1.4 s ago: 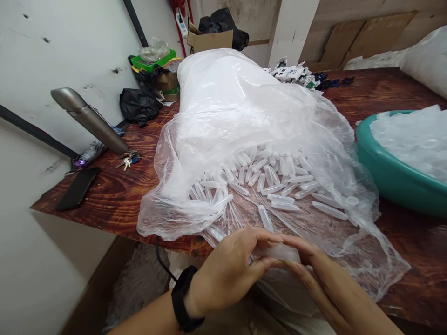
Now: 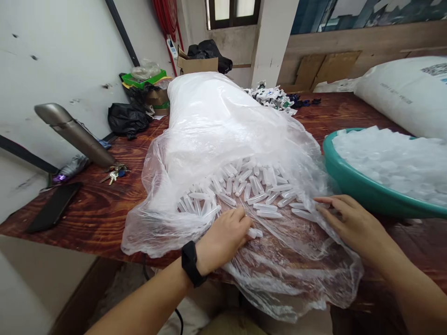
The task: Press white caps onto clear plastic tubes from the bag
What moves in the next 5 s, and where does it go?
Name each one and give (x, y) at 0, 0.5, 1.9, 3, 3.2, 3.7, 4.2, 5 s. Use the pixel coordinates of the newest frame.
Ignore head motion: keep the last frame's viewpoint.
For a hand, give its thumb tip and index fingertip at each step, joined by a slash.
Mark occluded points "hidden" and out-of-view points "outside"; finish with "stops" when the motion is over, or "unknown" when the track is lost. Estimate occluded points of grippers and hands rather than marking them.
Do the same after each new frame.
bunch of clear plastic tubes: (253, 233) (259, 252) (239, 250) (266, 216) (272, 218) (249, 228) (249, 241) (229, 241)
clear plastic tube: (254, 233) (265, 251) (253, 251) hidden hidden hidden hidden hidden
left hand: (242, 233)/(249, 232) (262, 259)/(265, 247) (249, 242)/(245, 242) (272, 218)/(274, 218) (261, 218)/(270, 216) (239, 227)/(247, 226) (267, 234)/(262, 211) (245, 226)/(240, 221)
right hand: (319, 205)/(312, 201) (278, 262)/(266, 233) (275, 258)/(269, 235) (313, 193)/(310, 185) (297, 190)/(299, 182) (252, 192)/(253, 175) (305, 208)/(296, 194) (287, 190)/(288, 186)

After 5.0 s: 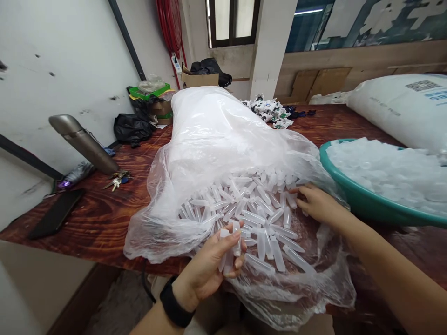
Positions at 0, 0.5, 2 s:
right hand: (286, 197)/(287, 193) (313, 226)/(302, 219) (268, 260)/(260, 249)

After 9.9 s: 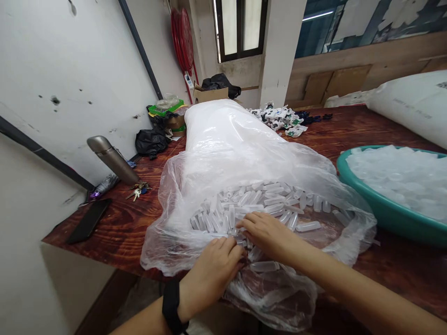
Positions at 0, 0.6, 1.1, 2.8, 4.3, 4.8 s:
clear plastic tube: hidden (235, 253) (257, 254) (248, 257) (211, 233) hidden
left hand: (239, 263)/(241, 259) (228, 257)/(242, 245) (252, 243)/(243, 239) (257, 262)/(262, 260) (210, 237)/(212, 225) unknown
right hand: (247, 233)/(240, 231) (276, 239)/(266, 234) (275, 270)/(274, 264) (359, 315)/(327, 292) unknown

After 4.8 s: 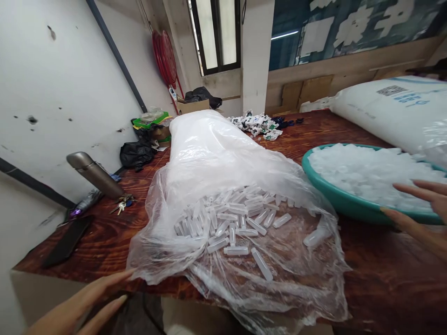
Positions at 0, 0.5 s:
teal plastic basin of white caps: (377, 184) (365, 181)

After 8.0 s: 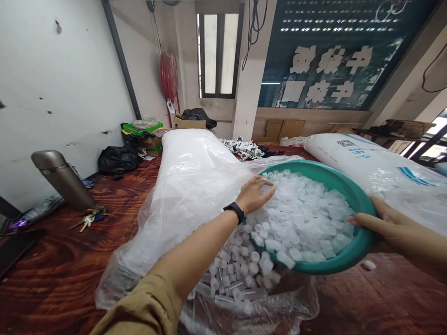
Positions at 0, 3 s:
teal plastic basin of white caps: (309, 217) (328, 199)

